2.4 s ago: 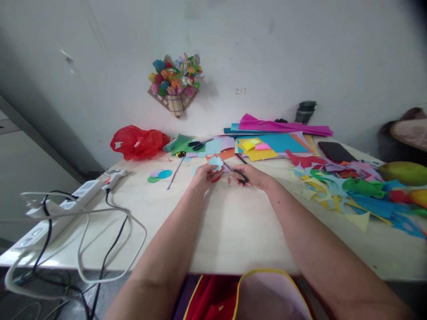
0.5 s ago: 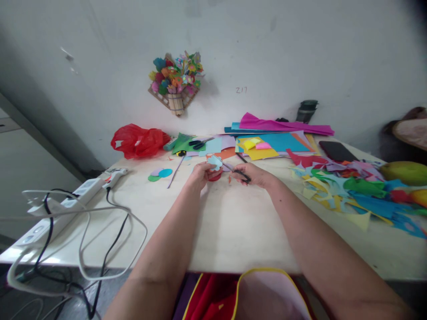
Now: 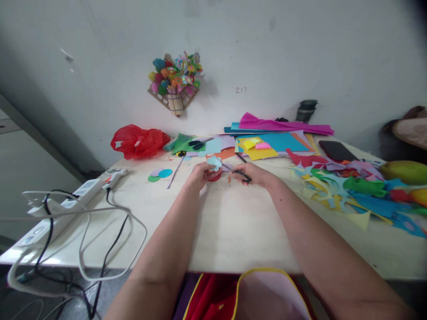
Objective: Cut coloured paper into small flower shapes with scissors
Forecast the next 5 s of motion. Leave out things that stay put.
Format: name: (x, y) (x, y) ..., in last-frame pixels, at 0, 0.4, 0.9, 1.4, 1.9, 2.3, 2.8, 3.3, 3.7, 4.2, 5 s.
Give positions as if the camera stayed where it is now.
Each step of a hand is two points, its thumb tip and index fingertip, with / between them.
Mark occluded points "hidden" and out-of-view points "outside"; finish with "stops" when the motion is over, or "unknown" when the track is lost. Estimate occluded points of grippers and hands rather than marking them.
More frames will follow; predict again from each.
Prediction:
left hand: (216, 167)/(216, 160) (215, 167)/(217, 160) (215, 168)/(217, 162) (216, 169)/(218, 164) (217, 168)/(218, 167) (218, 169)/(218, 169) (217, 168)/(217, 169) (217, 168)/(216, 168) (219, 167)/(219, 166) stops
right hand: (226, 177)/(232, 177) (230, 178)/(232, 178) (231, 178)/(232, 179) (231, 179)/(232, 181) (233, 180)/(232, 180) (235, 178)/(233, 179) (233, 178)/(232, 178) (229, 176)/(231, 177) (229, 175)/(232, 176) (225, 174)/(232, 176) (224, 173)/(232, 175)

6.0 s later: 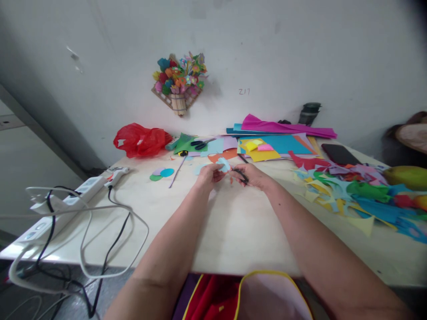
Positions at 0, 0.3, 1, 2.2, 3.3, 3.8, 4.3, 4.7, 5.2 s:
black-handled scissors: (239, 172) (239, 173) (239, 174) (238, 173) (239, 173) (242, 175) (241, 176) (243, 182) (243, 182)
light blue paper flower: (223, 164) (224, 165) (221, 165) (217, 165) (214, 165) (214, 165) (218, 164) (225, 165) (230, 164)
left hand: (223, 164)/(221, 165) (222, 165)/(220, 166) (219, 166)/(219, 165) (216, 166)/(215, 164) (214, 166)/(214, 164) (216, 165)/(214, 167) (221, 163)/(219, 167) (226, 166)/(224, 168) (225, 169)/(226, 169)
right hand: (224, 175)/(233, 176) (225, 176)/(233, 176) (225, 177)/(234, 176) (228, 175)/(234, 177) (227, 177)/(235, 179) (232, 180)/(238, 178) (242, 182)/(243, 181) (228, 166)/(232, 168) (232, 164)/(237, 171)

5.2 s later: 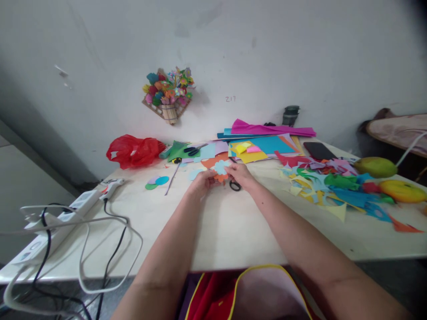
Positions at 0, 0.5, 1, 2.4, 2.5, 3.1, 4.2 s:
black-handled scissors: (233, 184) (233, 184) (233, 184) (228, 178) (228, 178) (231, 164) (235, 162)
light blue paper flower: (222, 167) (222, 167) (242, 166) (228, 165) (228, 165) hidden hidden
orange paper flower: (222, 178) (223, 178) (222, 173) (211, 163) (211, 162) (217, 163) (219, 173)
right hand: (223, 168)/(228, 174) (223, 165)/(228, 169) (247, 165)/(248, 168) (232, 182)/(227, 176) (230, 179)/(227, 174) (220, 166)/(225, 162) (225, 161)/(230, 161)

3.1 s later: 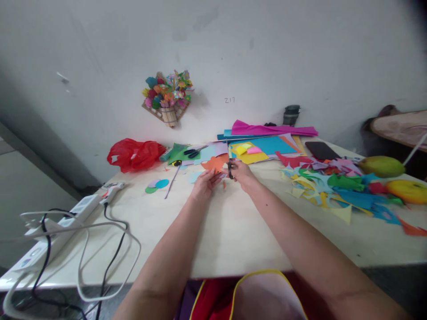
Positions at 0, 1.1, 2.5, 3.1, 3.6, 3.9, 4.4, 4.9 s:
black-handled scissors: (230, 166) (234, 164) (232, 164) (237, 165) (231, 164) (232, 166) (230, 175) (230, 177)
orange paper flower: (216, 165) (219, 175) (219, 173) (219, 172) (219, 171) (213, 169) (209, 169) (209, 171)
right hand: (220, 169)/(225, 164) (224, 163)/(229, 163) (224, 170)/(228, 163) (227, 169)/(229, 161) (226, 174)/(226, 163) (222, 170)/(228, 165) (221, 178)/(228, 181) (222, 182)/(227, 183)

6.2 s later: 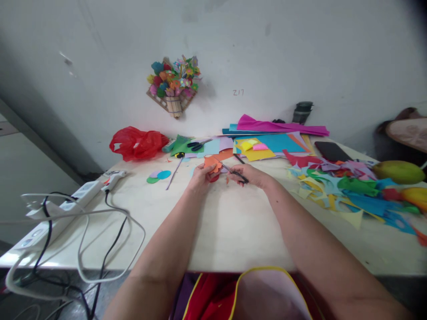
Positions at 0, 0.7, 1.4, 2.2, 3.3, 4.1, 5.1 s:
black-handled scissors: (235, 173) (235, 174) (235, 174) (235, 174) (239, 163) stops
orange paper flower: (213, 164) (212, 165) (213, 165) (213, 165) (219, 162) (225, 171) (222, 168)
left hand: (217, 165)/(215, 163) (216, 165)/(214, 162) (215, 165)/(214, 163) (214, 165)/(214, 164) (220, 167)/(221, 163) (224, 167)/(221, 170) (211, 156)/(216, 166)
right hand: (225, 178)/(229, 177) (225, 178)/(229, 178) (227, 178)/(229, 179) (228, 180)/(229, 180) (229, 161)/(232, 163) (228, 166)/(232, 159) (227, 166)/(233, 160)

